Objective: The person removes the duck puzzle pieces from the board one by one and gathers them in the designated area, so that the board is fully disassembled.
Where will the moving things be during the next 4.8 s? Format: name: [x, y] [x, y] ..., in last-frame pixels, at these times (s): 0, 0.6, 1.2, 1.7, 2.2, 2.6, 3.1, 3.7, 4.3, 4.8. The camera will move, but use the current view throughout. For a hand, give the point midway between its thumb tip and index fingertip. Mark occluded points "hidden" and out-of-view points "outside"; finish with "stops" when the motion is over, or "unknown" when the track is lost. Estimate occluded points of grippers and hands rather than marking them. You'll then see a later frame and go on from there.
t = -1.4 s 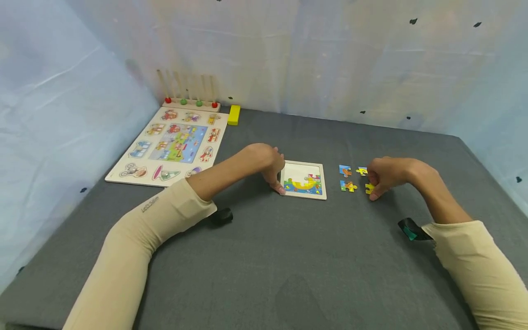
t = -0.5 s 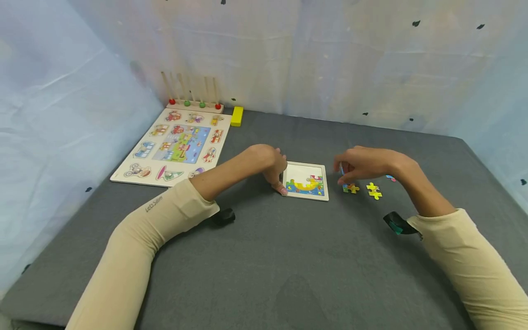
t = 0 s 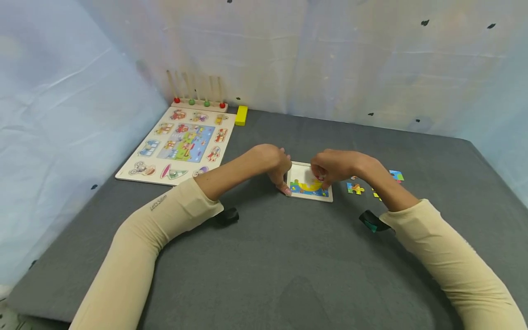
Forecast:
pink, green and yellow jigsaw piece: [321, 179] [322, 179] [322, 177] [319, 171] [383, 183] [400, 192] stops
right hand: [316, 186] [318, 175] [317, 175] [315, 168] [377, 176] [397, 187] [392, 192] [384, 186] [308, 185] [307, 192]

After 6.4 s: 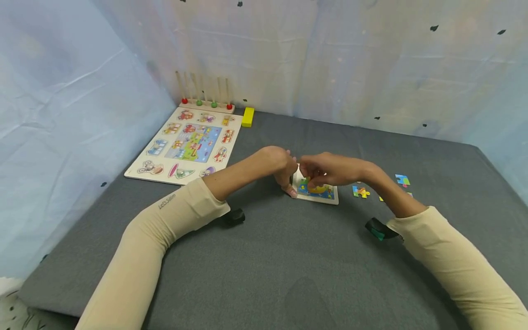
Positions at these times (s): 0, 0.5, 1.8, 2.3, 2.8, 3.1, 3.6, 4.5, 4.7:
blue and green corner jigsaw piece: [304, 184] [359, 205] stops
yellow and blue edge jigsaw piece: [316, 192] [316, 192] [316, 192] [315, 191] [316, 190] [317, 189] [321, 187] [387, 214] [387, 214]
right hand: [304, 184] [355, 201] [357, 206] [319, 194] [320, 193] [321, 193] [325, 188] [387, 213] [388, 212]

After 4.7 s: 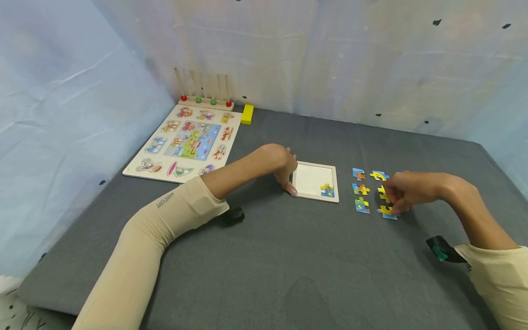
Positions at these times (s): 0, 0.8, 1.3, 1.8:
blue and yellow corner jigsaw piece: [328, 191] [326, 191] [328, 189] [369, 188]
right hand: [389, 211] [323, 191] [325, 189] [368, 185]

